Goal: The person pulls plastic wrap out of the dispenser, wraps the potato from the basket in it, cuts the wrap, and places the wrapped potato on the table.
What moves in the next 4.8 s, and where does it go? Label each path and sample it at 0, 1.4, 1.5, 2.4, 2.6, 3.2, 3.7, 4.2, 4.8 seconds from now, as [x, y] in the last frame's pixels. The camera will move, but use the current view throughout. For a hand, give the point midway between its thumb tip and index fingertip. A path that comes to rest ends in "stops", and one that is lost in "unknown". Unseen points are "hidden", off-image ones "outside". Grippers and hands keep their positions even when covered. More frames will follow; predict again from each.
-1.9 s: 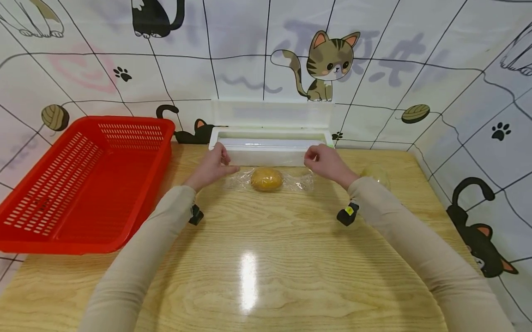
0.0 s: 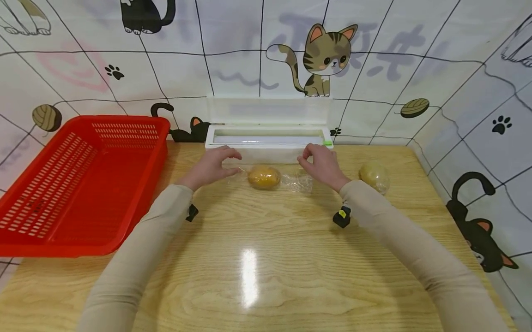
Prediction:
left hand: [243, 165] [245, 160] [245, 161] [249, 175] [250, 175] [253, 172] [253, 178] [253, 179] [249, 183]
right hand: [304, 160] [307, 164] [307, 167] [301, 188] [303, 187] stops

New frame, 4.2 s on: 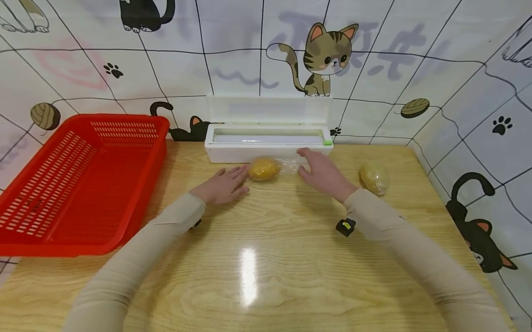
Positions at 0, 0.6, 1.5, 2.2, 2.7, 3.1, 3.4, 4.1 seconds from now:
yellow-brown potato: [263, 169] [266, 170] [262, 186] [260, 187] [262, 187] [262, 188] [261, 190] [265, 191]
clear plastic wrap sheet: [268, 171] [266, 170] [264, 187] [263, 188] [265, 190] [266, 191] [265, 192] [269, 195]
left hand: [252, 178] [248, 183] [263, 183] [270, 185] [272, 185] [272, 185] [272, 184] [278, 189]

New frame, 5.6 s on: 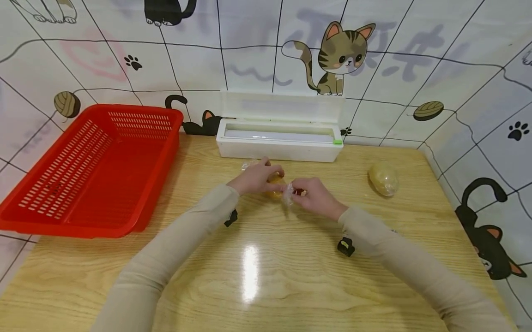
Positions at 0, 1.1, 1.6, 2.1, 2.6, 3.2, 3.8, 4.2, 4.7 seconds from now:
yellow-brown potato: [273, 184] [272, 189] [281, 193] [278, 195] [281, 196] stops
clear plastic wrap sheet: [277, 186] [276, 190] [284, 192] [280, 193] [280, 198] [279, 199] stops
right hand: [290, 196] [292, 198] [303, 187] [294, 184] [293, 193] [294, 182] [290, 179] [284, 178] [291, 175]

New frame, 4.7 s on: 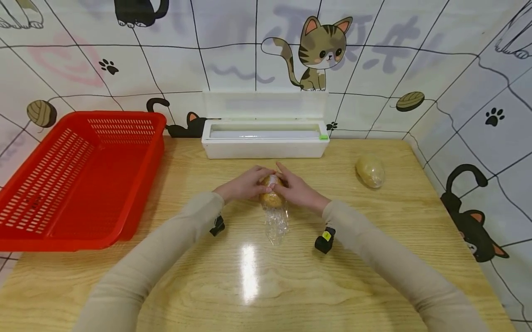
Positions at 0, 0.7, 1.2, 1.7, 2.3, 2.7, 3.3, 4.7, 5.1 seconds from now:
clear plastic wrap sheet: [273, 199] [273, 187] [271, 185] [272, 185] [273, 187] [274, 189] [272, 186] [275, 181] [272, 181]
right hand: [279, 173] [277, 218] [287, 209] [281, 201] [283, 200] [291, 196] [284, 197] [294, 175] [283, 175]

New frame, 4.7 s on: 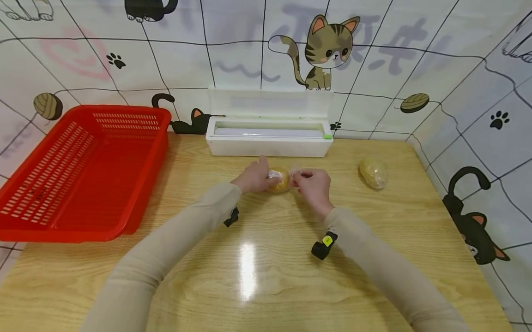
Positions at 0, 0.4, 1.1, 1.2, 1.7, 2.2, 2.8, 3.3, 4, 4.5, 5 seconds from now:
yellow-brown potato: [276, 180] [274, 182] [269, 182] [269, 182] [268, 183] [265, 184] [267, 186] [271, 186] stops
clear plastic wrap sheet: [278, 179] [276, 179] [269, 182] [269, 182] [268, 181] [265, 183] [268, 185] [271, 184] stops
left hand: [277, 173] [278, 177] [273, 181] [272, 181] [270, 170] [268, 170] [269, 174] [276, 172] [282, 183] [280, 182] [279, 175]
right hand: [297, 174] [286, 173] [278, 176] [281, 172] [274, 168] [270, 170] [274, 184] [276, 186] [281, 182] stops

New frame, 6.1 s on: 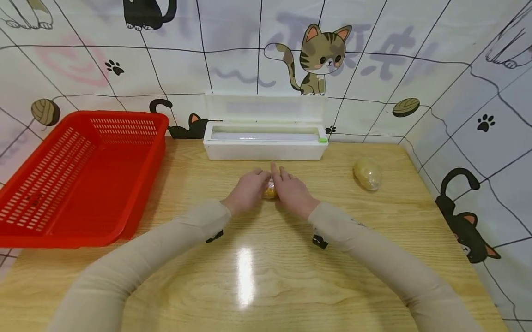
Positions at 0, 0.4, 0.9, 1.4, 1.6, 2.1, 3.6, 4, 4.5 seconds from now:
yellow-brown potato: [270, 188] [275, 187] [278, 187] [277, 179] [279, 187] [275, 188] [278, 187] [277, 186] [275, 191]
clear plastic wrap sheet: [270, 187] [276, 186] [278, 186] [277, 179] [279, 187] [275, 188] [278, 187] [277, 186] [275, 191]
left hand: [272, 182] [275, 182] [277, 185] [278, 179] [280, 182] [279, 183] [283, 189] [282, 187] [281, 192]
right hand: [281, 182] [285, 183] [280, 184] [281, 180] [286, 191] [278, 196] [281, 187] [278, 184] [279, 193]

